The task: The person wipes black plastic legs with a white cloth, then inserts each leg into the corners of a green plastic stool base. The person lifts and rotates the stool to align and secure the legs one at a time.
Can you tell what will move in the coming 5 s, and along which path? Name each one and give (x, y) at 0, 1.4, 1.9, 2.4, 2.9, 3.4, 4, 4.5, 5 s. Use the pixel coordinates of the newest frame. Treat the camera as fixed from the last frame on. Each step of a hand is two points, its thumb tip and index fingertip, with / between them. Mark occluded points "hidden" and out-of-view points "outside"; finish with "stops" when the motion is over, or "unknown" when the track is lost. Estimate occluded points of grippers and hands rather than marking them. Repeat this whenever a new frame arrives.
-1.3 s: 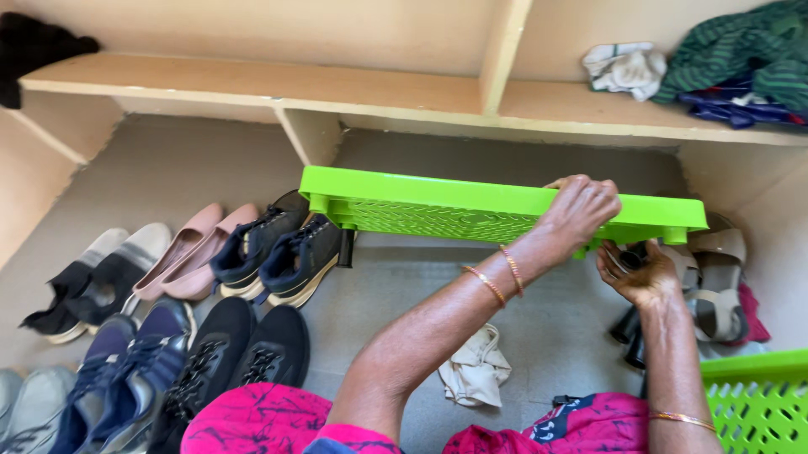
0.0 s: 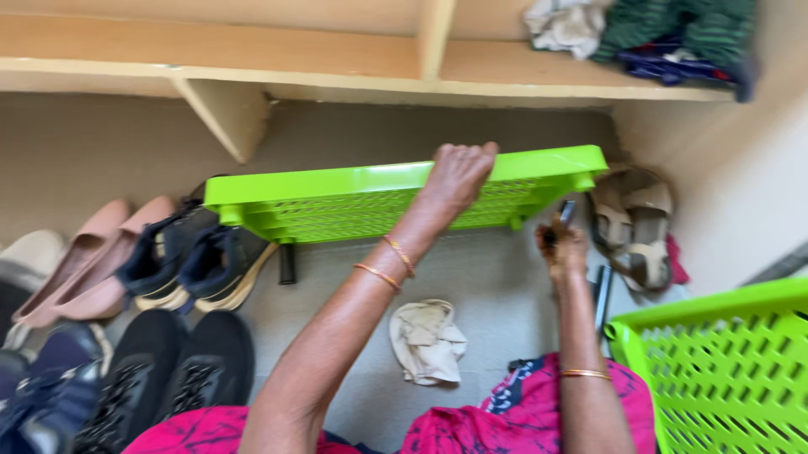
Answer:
green plastic stool base: (404, 202) (396, 182) (395, 186) (394, 192) (382, 198) (380, 200) (364, 231) (374, 241) (382, 241)
short black plastic leg: (563, 217) (523, 232) (526, 243) (525, 247) (522, 250) (520, 251) (521, 290) (535, 273) (543, 263)
left hand: (478, 165)/(486, 154) (462, 147)/(470, 136) (461, 141)/(468, 136) (461, 150)/(473, 140) (442, 154)/(456, 122) (437, 157)/(452, 129) (421, 185)/(429, 154) (424, 188)/(420, 157) (488, 239)/(479, 203)
right hand: (557, 214)/(549, 225) (530, 242)/(529, 238) (519, 246)/(544, 242) (536, 243)/(519, 251) (518, 254)/(530, 252) (519, 254)/(516, 265) (508, 267)/(520, 269) (528, 279)/(536, 260) (537, 273)/(541, 255)

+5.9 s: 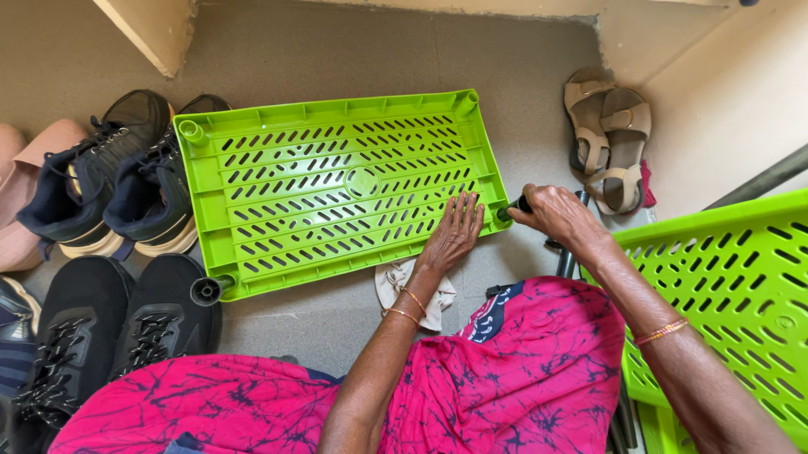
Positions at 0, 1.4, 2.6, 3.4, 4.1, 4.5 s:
right hand: (512, 212)/(537, 205) (520, 226)/(517, 200) (502, 212)/(523, 207) (516, 227)/(520, 199) (509, 223)/(527, 210) (511, 230)/(524, 209)

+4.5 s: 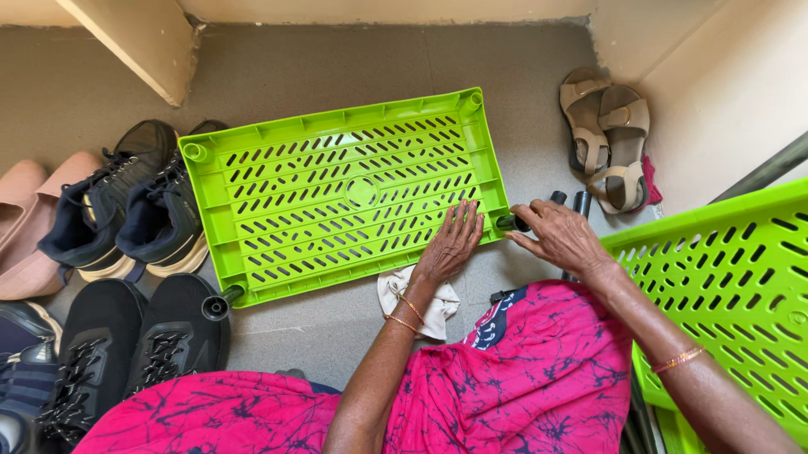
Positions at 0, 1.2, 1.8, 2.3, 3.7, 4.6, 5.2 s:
right hand: (510, 235)/(522, 213) (503, 215)/(519, 215) (504, 230)/(520, 210) (523, 241)/(518, 211) (499, 211)/(518, 211) (502, 223)/(526, 214) (509, 228)/(524, 221)

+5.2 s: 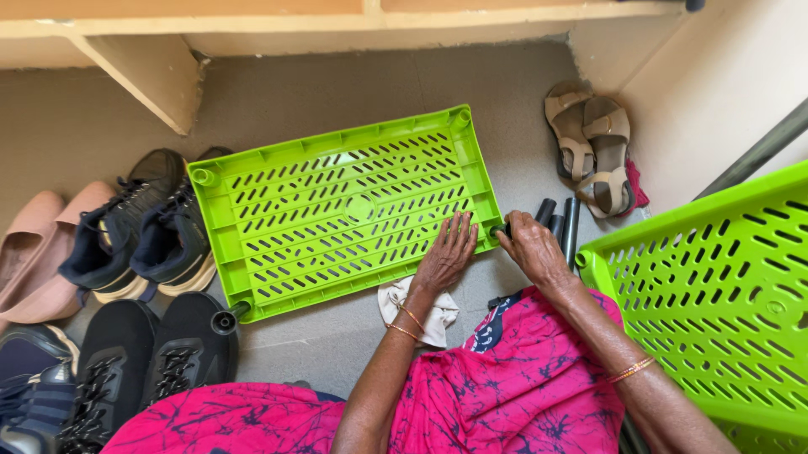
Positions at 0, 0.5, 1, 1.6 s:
left hand: (470, 254)/(472, 224) (460, 260)/(465, 226) (458, 267)/(462, 228) (429, 249)/(435, 214)
right hand: (501, 233)/(515, 226) (500, 235)/(516, 223) (494, 229)/(513, 222) (478, 234)/(494, 212)

